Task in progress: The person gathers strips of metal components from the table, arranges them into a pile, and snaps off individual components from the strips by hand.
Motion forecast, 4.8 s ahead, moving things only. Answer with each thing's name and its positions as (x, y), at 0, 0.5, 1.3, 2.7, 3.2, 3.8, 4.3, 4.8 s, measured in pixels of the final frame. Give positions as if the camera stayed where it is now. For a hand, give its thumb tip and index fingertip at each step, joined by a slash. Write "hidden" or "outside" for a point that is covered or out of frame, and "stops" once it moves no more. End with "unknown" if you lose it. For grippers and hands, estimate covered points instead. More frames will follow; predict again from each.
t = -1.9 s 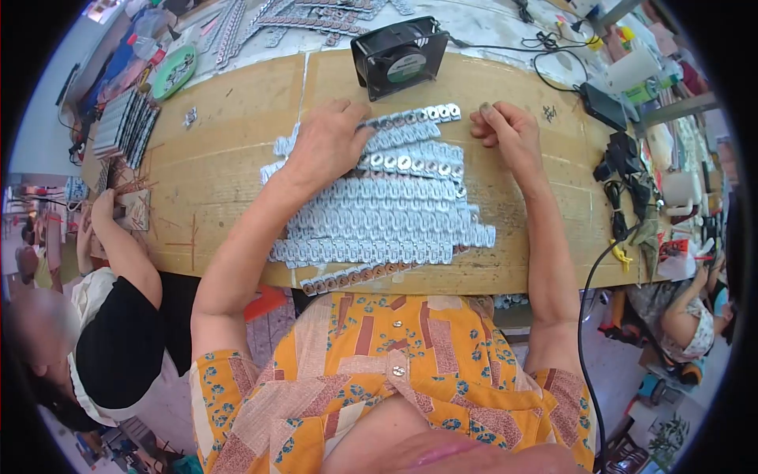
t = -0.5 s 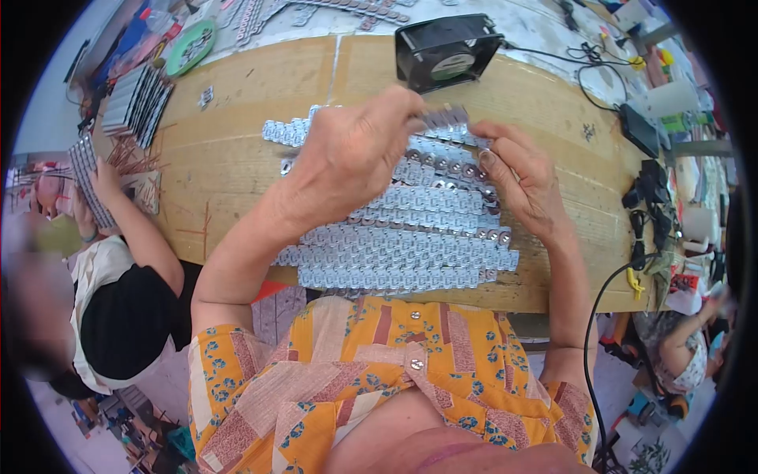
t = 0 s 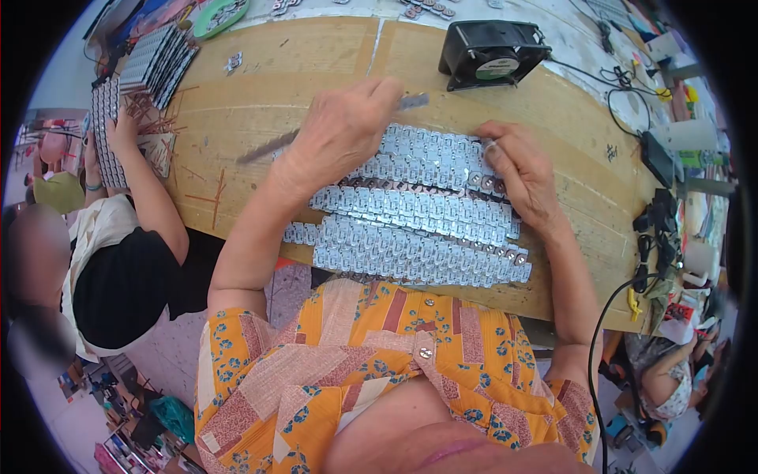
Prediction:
strip of metal components: (332, 126) (425, 126) (426, 121) (413, 123) (426, 131) (437, 138) (425, 110) (431, 121)
small metal component: hidden hidden hidden hidden hidden (544, 152) (527, 139) (528, 143)
left hand: (391, 111)/(391, 102) (492, 139)/(492, 135) (499, 146)/(493, 145) (492, 126)/(501, 114) (501, 146)/(502, 140) (511, 161)/(503, 162) (500, 138)/(509, 133) (506, 139)/(511, 134)
right hand: (492, 149)/(489, 142) (531, 154)/(522, 166) (520, 148)/(521, 165) (559, 136)/(566, 152) (525, 154)/(525, 166) (554, 141)/(542, 170) (534, 136)/(522, 153) (537, 134)/(524, 155)

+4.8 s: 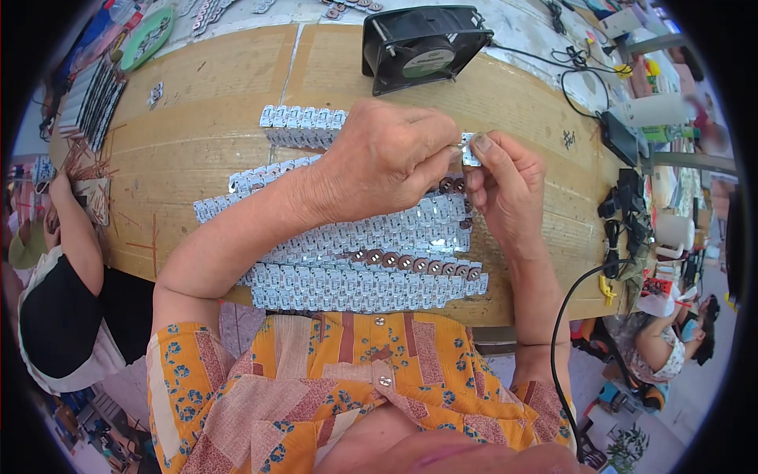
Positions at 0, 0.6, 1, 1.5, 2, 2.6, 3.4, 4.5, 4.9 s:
strip of metal components: (355, 142) (364, 153) (364, 156) (369, 157) (369, 156) (354, 155) (347, 145) (382, 159) (375, 161)
small metal component: (470, 149) (506, 160) hidden hidden hidden hidden hidden hidden hidden
small metal component: hidden hidden hidden hidden (473, 167) (494, 157) (506, 188) stops
left hand: (444, 150)/(449, 144) (448, 154)/(464, 141) (454, 164)/(467, 146) (454, 162)/(467, 145) (459, 176)/(474, 154) (428, 158)/(451, 132) (428, 151)/(447, 135) (453, 152)/(463, 140) (449, 150)/(460, 142)
right hand: (481, 139)/(467, 164) (524, 145)/(527, 164) (485, 164)/(480, 183) (480, 168)/(478, 182) (493, 149)/(473, 182) (504, 155)/(509, 167) (510, 152)/(507, 172) (508, 141)/(487, 162) (491, 144)/(479, 168)

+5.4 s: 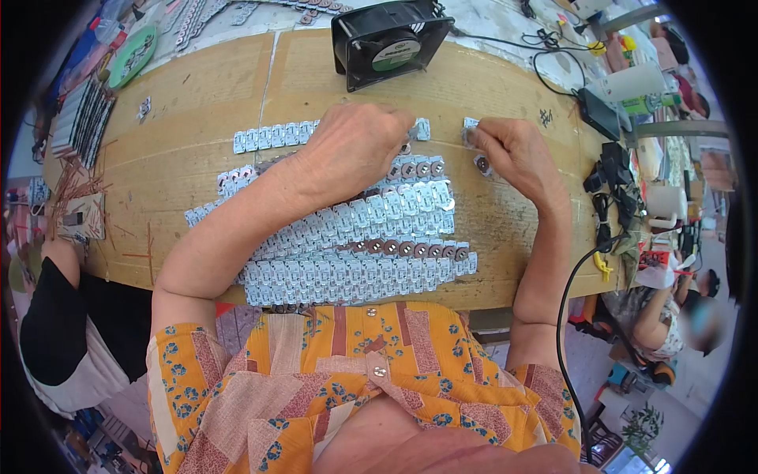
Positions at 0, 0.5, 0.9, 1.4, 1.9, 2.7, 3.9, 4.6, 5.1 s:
strip of metal components: (338, 156) (362, 154) (367, 151) (392, 159) (389, 109) (364, 147) (373, 144) (379, 147) (387, 149)
small metal component: hidden hidden hidden hidden (467, 119) (459, 122) (471, 151) hidden hidden
left hand: (400, 139)/(400, 126) (421, 151)/(421, 144) (422, 149)/(426, 145) (422, 161)/(414, 152) (427, 121)/(431, 119) (420, 140)/(431, 124) (413, 138)/(418, 127) (416, 148)/(418, 139) (425, 153)/(423, 148)
right hand: (474, 133)/(487, 145) (454, 143)/(459, 165) (465, 145)/(469, 170) (464, 143)/(466, 169) (475, 105)/(468, 135) (466, 110)/(463, 137) (486, 125)/(499, 145) (452, 144)/(455, 158) (450, 149)/(459, 164)

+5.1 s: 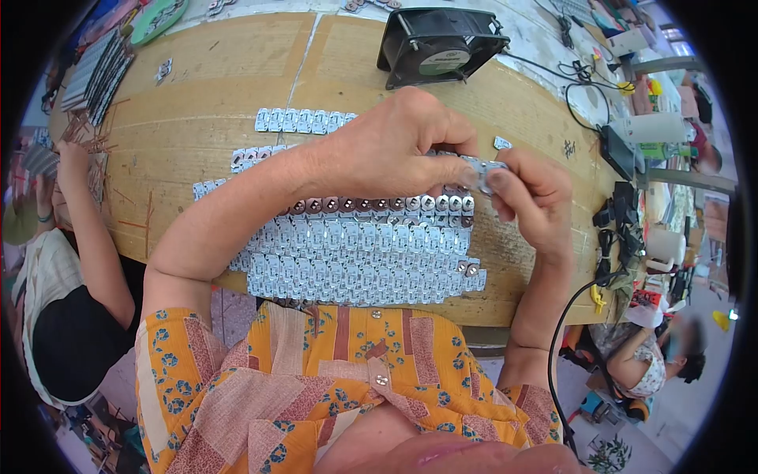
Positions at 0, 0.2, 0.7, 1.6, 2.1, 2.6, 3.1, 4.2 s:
strip of metal components: (426, 162) (431, 133) (421, 136) (440, 159) (433, 174) (436, 178) (438, 149) (453, 162)
small metal component: hidden hidden hidden hidden hidden (491, 175) (491, 154) hidden
left hand: (466, 175)/(464, 169) (473, 155)/(477, 149) (457, 137)/(474, 128) (450, 174)/(465, 168) (468, 191)/(462, 188) (477, 180)/(466, 184) (454, 147)/(461, 139) (455, 162)/(458, 160)
right hand: (490, 175)/(493, 191) (515, 142)/(497, 175) (497, 139)/(490, 166) (493, 166)/(493, 185) (485, 178)/(488, 191) (504, 163)/(487, 190) (491, 149)/(487, 173) (491, 174)/(502, 184)

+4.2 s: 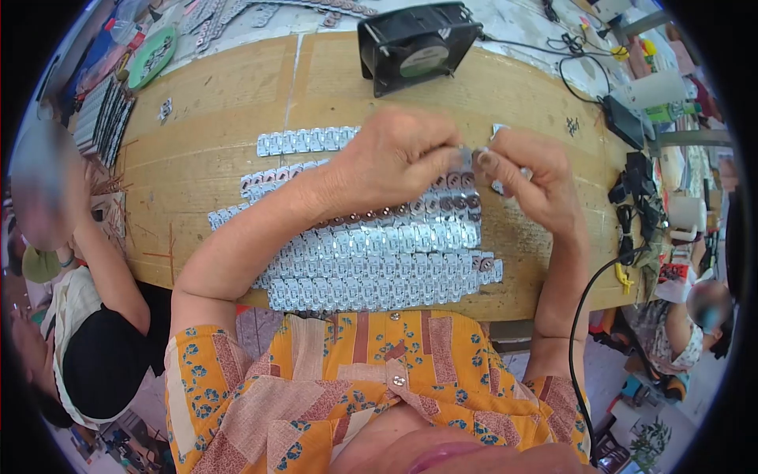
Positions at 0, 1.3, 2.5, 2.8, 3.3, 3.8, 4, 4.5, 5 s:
strip of metal components: (448, 159) (420, 122) (442, 141) (434, 148) (426, 122) (444, 142) (451, 153) (461, 158) (440, 137)
small metal component: hidden (484, 135) (479, 138) (485, 156) hidden hidden hidden hidden hidden
left hand: (448, 159)/(452, 155) (458, 132)/(458, 123) (453, 150)/(453, 135) (448, 155)/(439, 143) (405, 118)/(456, 99) (441, 144)/(467, 115) (441, 155)/(466, 124) (446, 157)/(460, 133) (444, 139)/(450, 129)
right hand: (487, 165)/(501, 173) (500, 122)/(489, 157) (486, 128)/(479, 154) (491, 125)/(492, 148) (494, 150)/(504, 153) (492, 143)/(486, 157) (479, 159)/(479, 170) (474, 164)/(482, 169) (492, 127)/(484, 151)

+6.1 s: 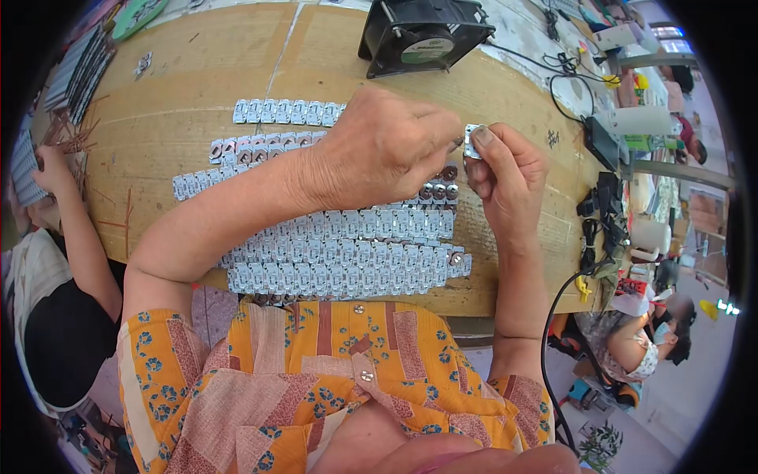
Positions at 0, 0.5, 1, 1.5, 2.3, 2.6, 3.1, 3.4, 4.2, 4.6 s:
strip of metal components: (444, 145) (453, 144) (447, 153) (457, 137) (458, 114) (460, 148) (459, 169) (461, 151) (454, 129) (453, 153)
small metal component: hidden hidden hidden (483, 136) (466, 142) hidden hidden hidden hidden hidden
small metal component: hidden hidden hidden hidden hidden hidden hidden hidden (471, 137) (472, 155)
left hand: (436, 141)/(448, 132) (437, 141)/(447, 131) (441, 148)/(435, 143) (454, 137)/(461, 128) (446, 114)/(462, 104) (451, 143)/(467, 135) (453, 166)/(461, 160) (460, 154)/(452, 159) (449, 130)/(458, 122) (455, 150)/(468, 138)
right hand: (480, 132)/(471, 155) (491, 142)/(494, 163) (464, 161)/(470, 173) (490, 131)/(480, 150) (476, 138)/(473, 162) (486, 150)/(482, 167) (475, 171)/(472, 181) (475, 155)/(475, 172) (479, 133)/(469, 152) (473, 153)/(477, 166)

